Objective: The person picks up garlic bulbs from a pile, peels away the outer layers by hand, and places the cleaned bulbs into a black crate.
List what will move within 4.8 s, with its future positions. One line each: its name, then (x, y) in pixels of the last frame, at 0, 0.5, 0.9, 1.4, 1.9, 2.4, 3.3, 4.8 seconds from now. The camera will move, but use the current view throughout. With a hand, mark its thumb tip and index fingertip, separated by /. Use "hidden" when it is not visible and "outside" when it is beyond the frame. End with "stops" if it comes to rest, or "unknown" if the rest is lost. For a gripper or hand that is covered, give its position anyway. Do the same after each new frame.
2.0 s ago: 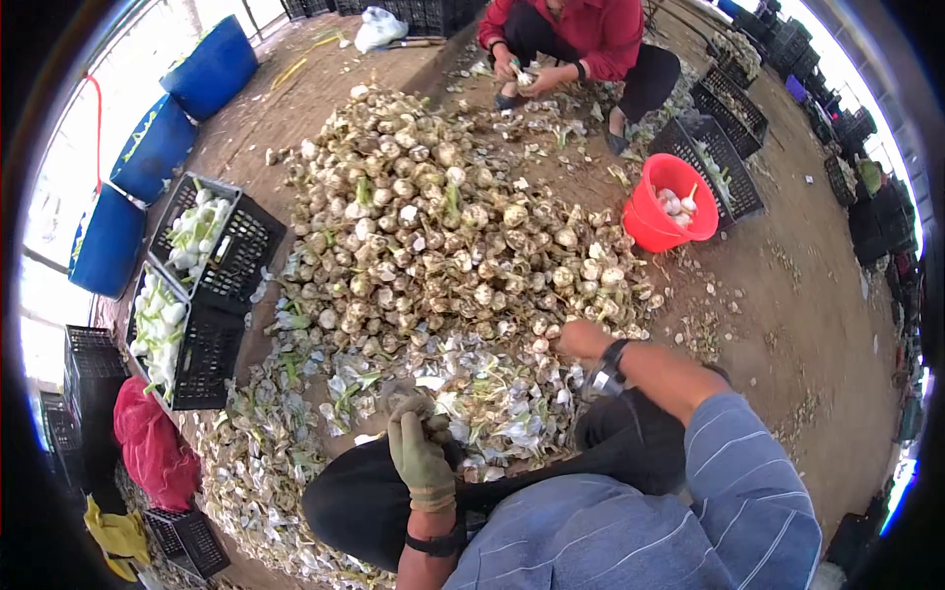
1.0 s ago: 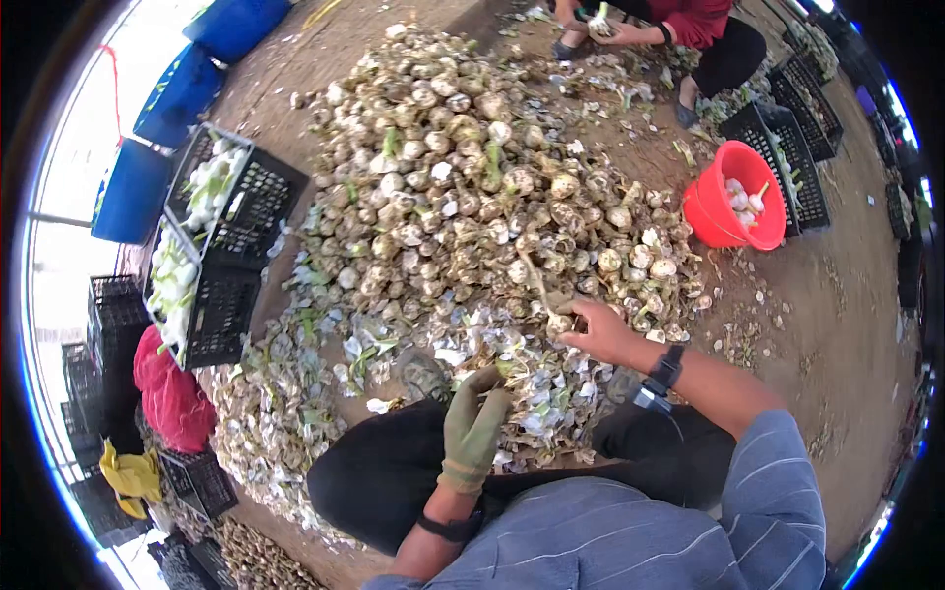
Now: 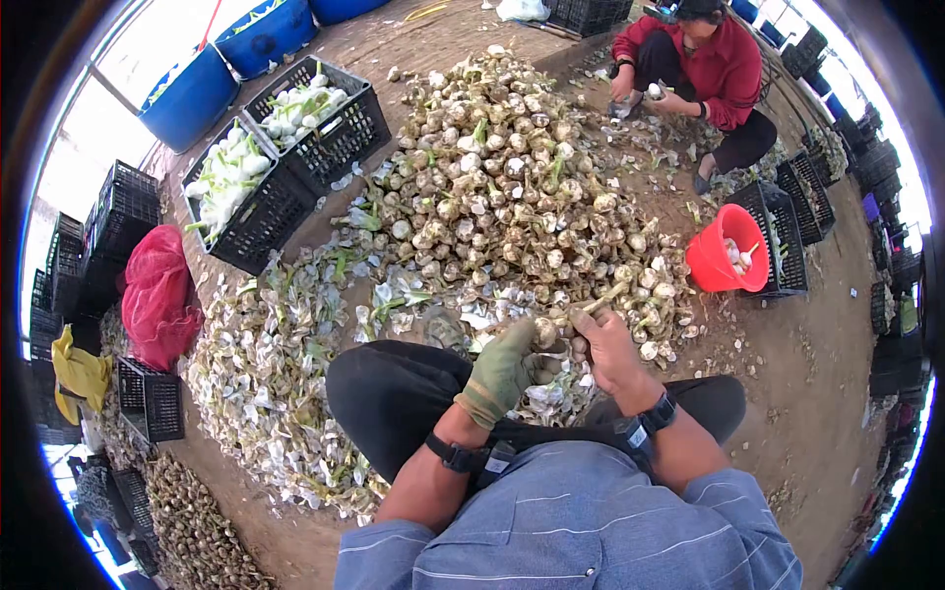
garlic bulb with long dry stalk: (546, 332) (551, 336) (695, 307) (830, 265) hidden hidden hidden hidden
garlic bulb with short green stem: hidden hidden hidden hidden hidden hidden (585, 333) (570, 353)
left hand: (528, 319)/(555, 326) (531, 319)/(554, 327) (531, 323)/(546, 334) (543, 319)/(549, 327) (554, 327)/(554, 331) (553, 316)/(553, 307) (600, 346)/(589, 313) (566, 360)/(582, 338)
right hand: (574, 311)/(573, 322) (579, 322)/(577, 328) (717, 303)/(713, 312) (826, 293)/(827, 300) (753, 294)/(750, 299) (638, 303)/(645, 305) (598, 324)/(591, 313) (651, 322)/(646, 312)

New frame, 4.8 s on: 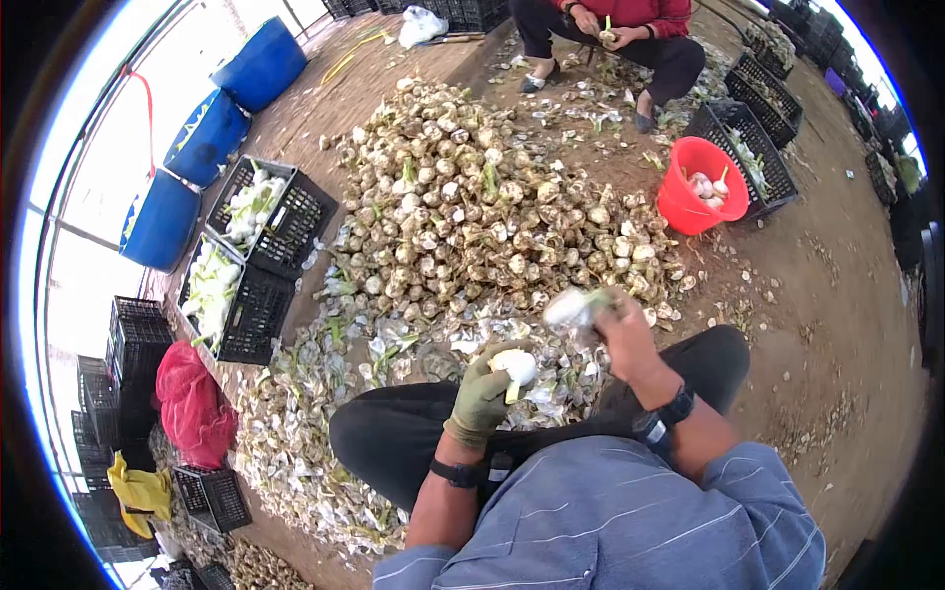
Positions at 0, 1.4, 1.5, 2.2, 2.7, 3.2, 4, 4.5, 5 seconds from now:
garlic bulb with short green stem: (512, 367) (516, 387) (514, 387) (508, 387) (503, 387) (489, 376) (494, 366) (485, 362) (470, 376)
left hand: (508, 376)/(523, 348) (517, 373)/(528, 365) (516, 375)/(528, 363) (497, 372)/(507, 363) (494, 364)/(512, 368) (462, 350)/(497, 356) (478, 356)/(489, 345) (474, 364)/(474, 342) (484, 388)/(465, 343)
right hand: (589, 310)/(584, 301) (536, 380)/(538, 370) (534, 379)/(536, 369) (523, 383)/(528, 374) (525, 351)/(529, 345) (511, 376)/(512, 371) (498, 374)/(495, 347) (497, 361)/(491, 344) (488, 375)/(478, 362)

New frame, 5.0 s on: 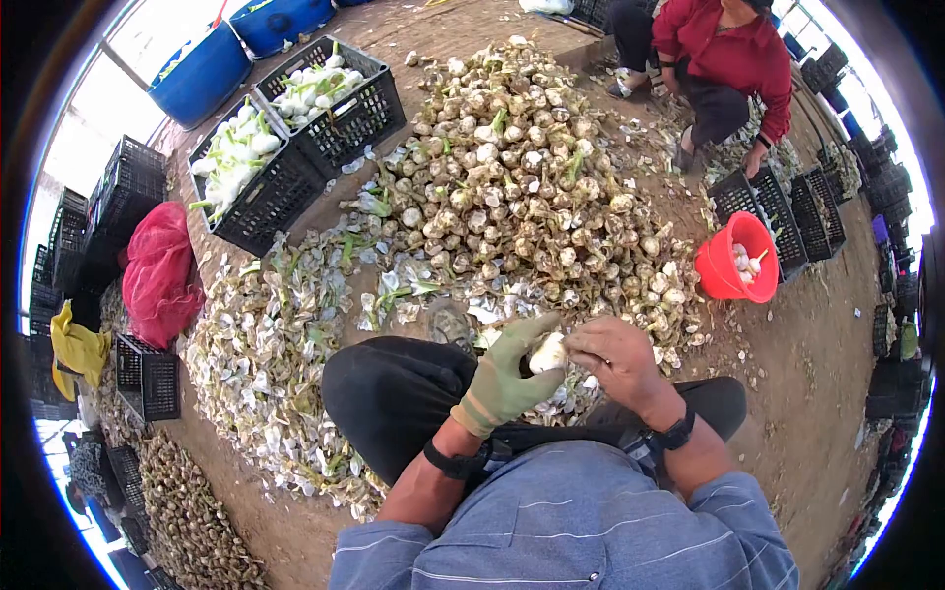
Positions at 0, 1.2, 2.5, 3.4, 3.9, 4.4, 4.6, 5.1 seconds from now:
garlic bulb with short green stem: (549, 354) (537, 315) hidden hidden hidden hidden hidden hidden
large garlic bulb with green stem: (620, 204) (620, 204) (623, 197) (599, 336) (591, 349) (568, 341) (569, 366) (568, 355)
left hand: (555, 371)/(553, 318) (484, 322)/(474, 305) (547, 303)/(541, 293) (606, 360)/(593, 308) (599, 374)/(587, 317) (564, 349)/(566, 316) (565, 356)/(577, 336) (564, 340)/(573, 337)
right hand: (573, 360)/(570, 343) (544, 300)/(538, 309) (619, 203)/(631, 186) (614, 338)/(604, 326) (612, 351)/(598, 340) (586, 369)/(586, 346) (604, 371)/(603, 351) (620, 352)/(625, 330)

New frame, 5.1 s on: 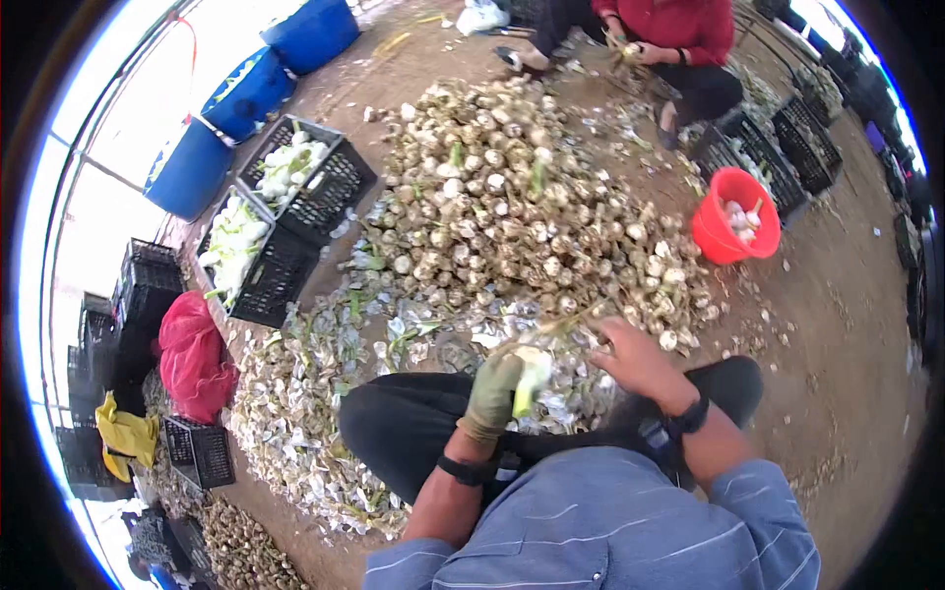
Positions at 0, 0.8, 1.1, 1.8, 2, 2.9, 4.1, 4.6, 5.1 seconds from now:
large garlic bulb with green stem: (530, 369) (545, 378) (546, 388) (556, 397) (537, 369) (534, 369) (542, 383) (532, 365) (511, 351)
left hand: (518, 356)/(536, 350) (539, 381)/(545, 359) (540, 383)/(553, 361) (559, 410)/(557, 360) (536, 371)/(536, 348) (530, 389)/(522, 344) (537, 402)/(532, 358) (521, 371)/(522, 352) (458, 348)/(476, 350)
right hand: (592, 354)/(596, 330) (568, 358)/(571, 349) (595, 327)/(599, 321) (605, 316)/(595, 307) (583, 358)/(570, 320) (541, 372)/(536, 352) (554, 359)/(555, 351) (519, 376)/(528, 342) (509, 330)/(493, 339)

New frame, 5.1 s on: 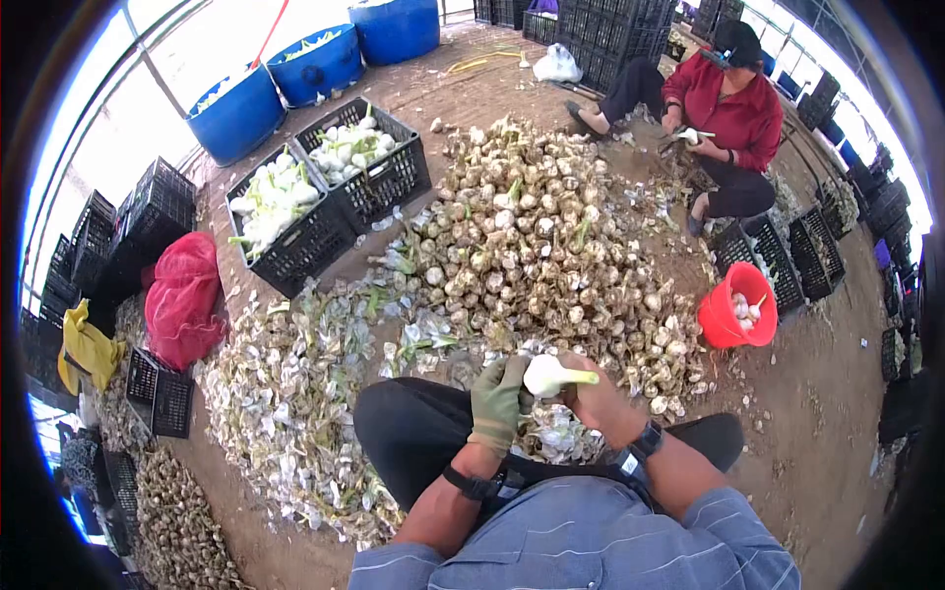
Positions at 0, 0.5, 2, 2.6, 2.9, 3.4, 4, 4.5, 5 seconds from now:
round garlic bulb with green stem: hidden hidden hidden hidden hidden (680, 346) (672, 394) (674, 414) (657, 426)
left hand: (514, 359)/(527, 365) (496, 360)/(493, 352) (237, 236)/(230, 231) (447, 184)/(445, 168) (613, 287)/(609, 274) (677, 350)/(674, 324) (658, 429)/(670, 383) (655, 447)/(671, 407) (664, 443)/(657, 410)
right hand: (564, 353)/(543, 359) (541, 345)/(526, 349) (553, 346)/(560, 353) (696, 330)/(699, 326) (676, 320)/(681, 314) (685, 352)/(684, 326) (667, 401)/(663, 389) (660, 421)/(658, 410) (664, 428)/(661, 411)

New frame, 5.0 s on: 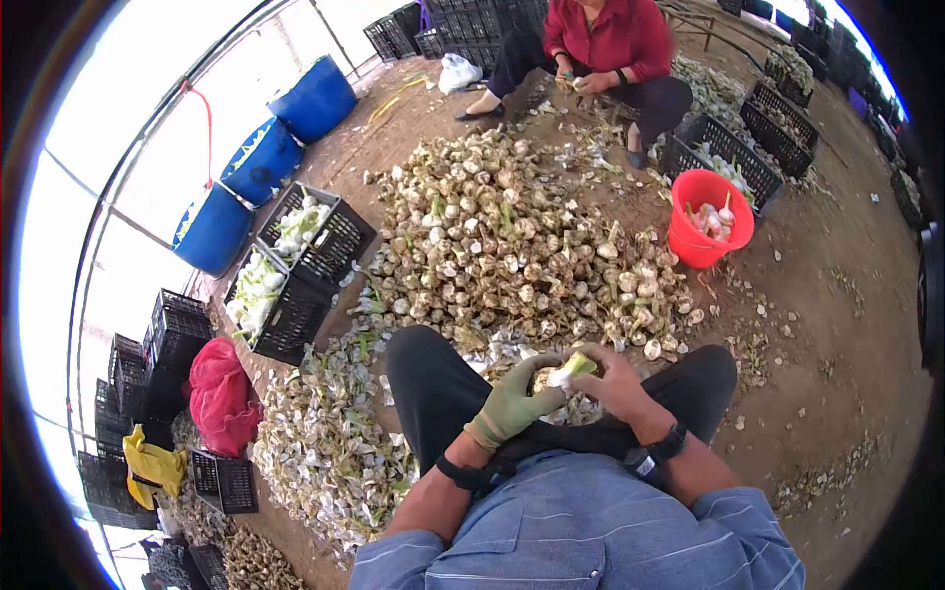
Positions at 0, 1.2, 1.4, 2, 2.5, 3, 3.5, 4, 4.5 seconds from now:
round garlic bulb with green stem: (563, 376) (530, 369) (525, 377) (509, 376) (510, 375) (511, 378) (512, 380) (510, 373) (477, 353)
left hand: (564, 392)/(561, 360) (531, 373)/(541, 356) (523, 376)/(533, 362) (517, 380)/(528, 365) (519, 379)/(526, 366) (525, 390)/(531, 368) (526, 397)/(525, 364) (520, 386)/(514, 349) (452, 336)/(482, 341)
right hand: (570, 376)/(571, 359) (552, 368)/(550, 347) (542, 372)/(543, 365) (523, 380)/(524, 358) (532, 364)/(541, 356) (530, 380)/(529, 364) (527, 371)/(531, 365) (559, 346)/(556, 336) (487, 338)/(483, 329)

